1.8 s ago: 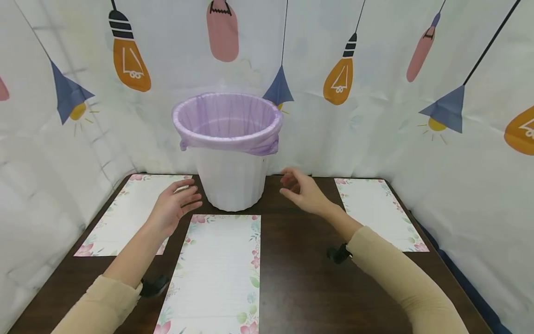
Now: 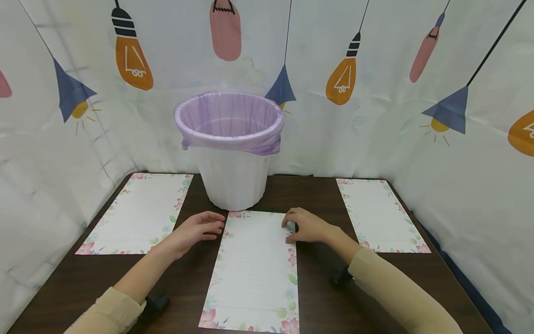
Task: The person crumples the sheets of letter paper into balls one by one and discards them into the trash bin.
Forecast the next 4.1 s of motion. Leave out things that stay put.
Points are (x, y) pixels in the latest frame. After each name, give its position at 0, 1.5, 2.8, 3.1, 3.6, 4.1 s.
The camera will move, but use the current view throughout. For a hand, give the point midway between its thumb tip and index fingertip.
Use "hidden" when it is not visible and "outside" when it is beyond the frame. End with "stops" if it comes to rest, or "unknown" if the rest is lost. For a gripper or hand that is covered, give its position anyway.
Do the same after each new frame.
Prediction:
white floral-bordered letter paper: (255, 266) (278, 260) (274, 255) (275, 251) (275, 256) (276, 256)
left hand: (212, 224) (224, 230) (230, 239) stops
right hand: (276, 237) (294, 229) (296, 224) (295, 223) (293, 210) (302, 217)

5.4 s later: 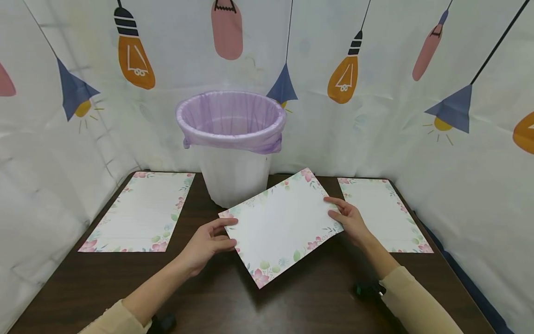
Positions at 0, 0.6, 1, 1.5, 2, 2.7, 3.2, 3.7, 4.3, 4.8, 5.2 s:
white floral-bordered letter paper: (281, 225) (282, 230) (274, 242) (271, 247) (270, 248) (268, 236) (267, 231) (276, 231) (267, 227) (264, 226) (263, 226)
left hand: (227, 234) (224, 229) (228, 229) (235, 231) (234, 221) (238, 221) (239, 217) (260, 227) (256, 222) (253, 218) (252, 219)
right hand: (319, 207) (321, 205) (306, 215) (286, 226) (275, 236) (276, 218) (278, 212) (275, 202) (278, 203) (273, 218) (267, 227)

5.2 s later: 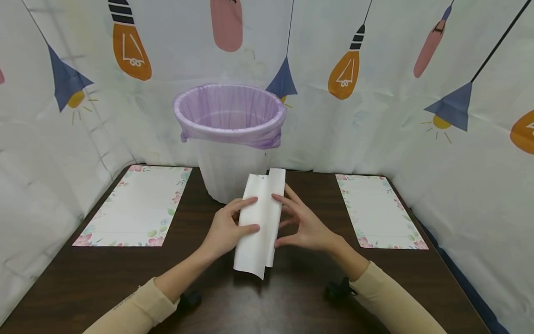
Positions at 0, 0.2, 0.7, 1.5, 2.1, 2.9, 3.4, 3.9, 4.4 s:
white floral-bordered letter paper: (261, 223) (261, 224) (261, 227) (264, 233) (266, 223) (267, 229) (260, 224) (264, 215) (268, 217)
left hand: (250, 215) (251, 216) (258, 218) (246, 232) (255, 219) (259, 217) (254, 211) stops

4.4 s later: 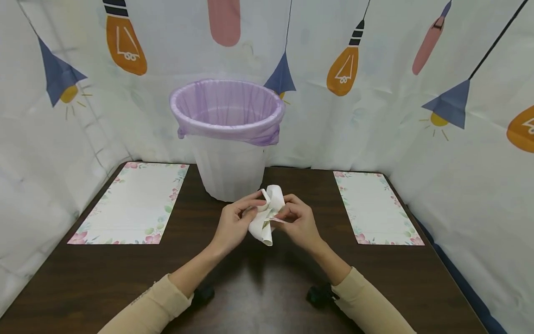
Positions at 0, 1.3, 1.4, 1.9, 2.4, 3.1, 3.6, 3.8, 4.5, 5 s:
white floral-bordered letter paper: (266, 214) (271, 203) (272, 203) (274, 200) (275, 203) (272, 199) (272, 201) (273, 199) (270, 200) (267, 200)
left hand: (253, 207) (262, 206) (264, 207) (263, 200) (257, 201) (255, 197) (257, 194) (259, 194) (256, 192) (253, 190)
right hand: (266, 224) (273, 207) (272, 204) (269, 201) (275, 203) (272, 204) (273, 209) (276, 207) (270, 207) (264, 208)

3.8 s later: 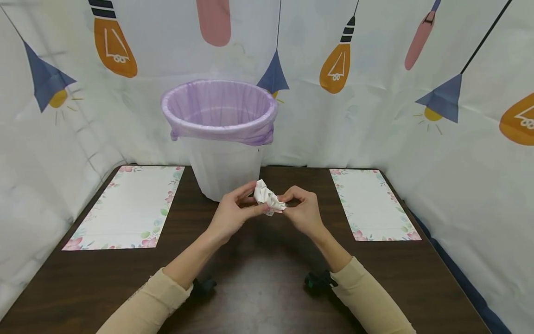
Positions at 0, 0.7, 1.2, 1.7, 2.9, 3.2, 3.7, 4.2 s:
right hand: (272, 207) (266, 207) (260, 208) (256, 207) (257, 197) (259, 198) (260, 201) (255, 201)

